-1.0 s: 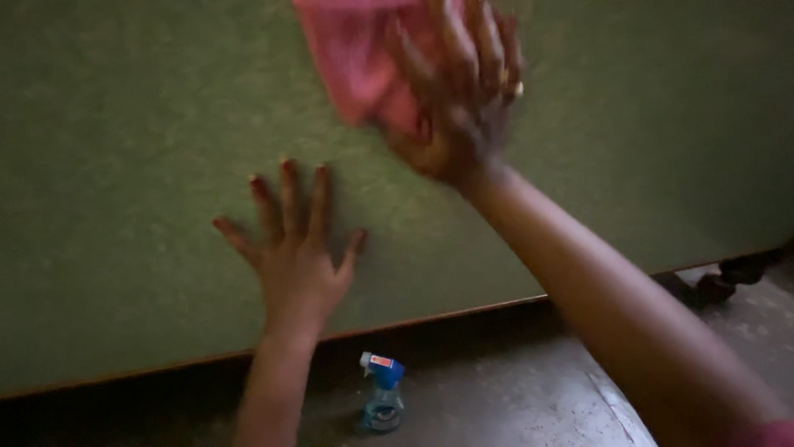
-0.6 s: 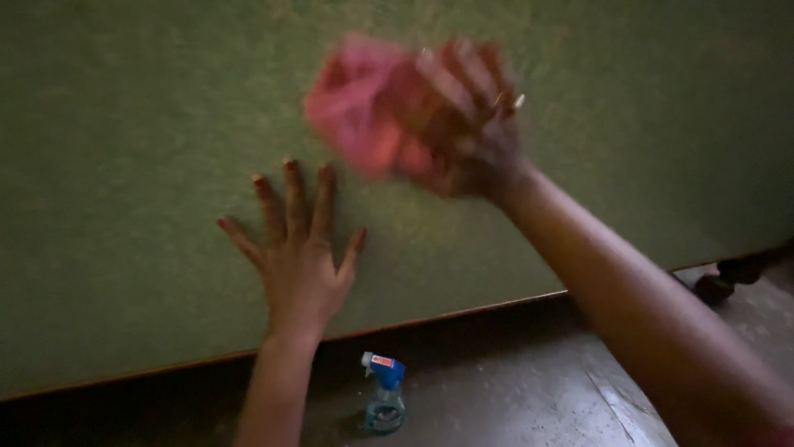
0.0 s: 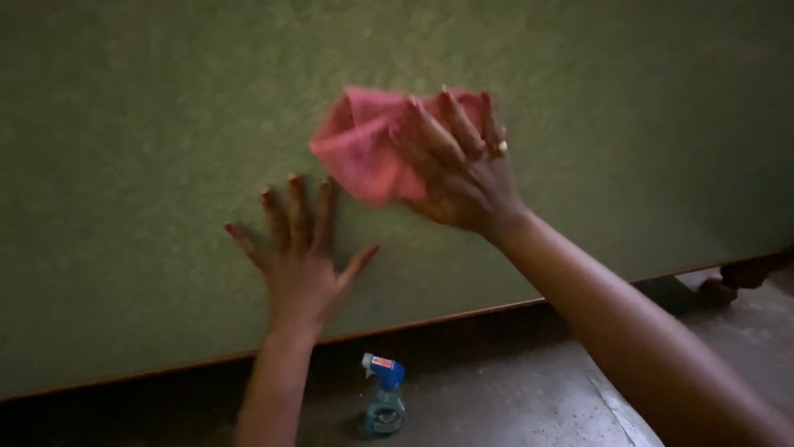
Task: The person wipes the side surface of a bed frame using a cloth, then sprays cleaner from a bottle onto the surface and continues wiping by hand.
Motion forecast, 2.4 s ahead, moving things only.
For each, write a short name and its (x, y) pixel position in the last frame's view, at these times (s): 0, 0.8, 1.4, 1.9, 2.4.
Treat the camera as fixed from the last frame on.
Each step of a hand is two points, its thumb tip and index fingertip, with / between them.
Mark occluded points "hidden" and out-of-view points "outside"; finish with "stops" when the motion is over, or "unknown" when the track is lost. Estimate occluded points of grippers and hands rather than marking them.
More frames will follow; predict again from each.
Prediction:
pink cloth: (397, 143) (381, 29) (427, 32) (432, 110) (436, 121)
left hand: (375, 247)/(325, 179) (378, 92)/(384, 43) (424, 97)/(430, 29) (432, 162)/(434, 106) (443, 164)/(437, 109)
right hand: (391, 195)/(386, 132) (377, 89)/(397, 8) (416, 90)/(457, 9) (423, 161)/(449, 93) (426, 162)/(454, 98)

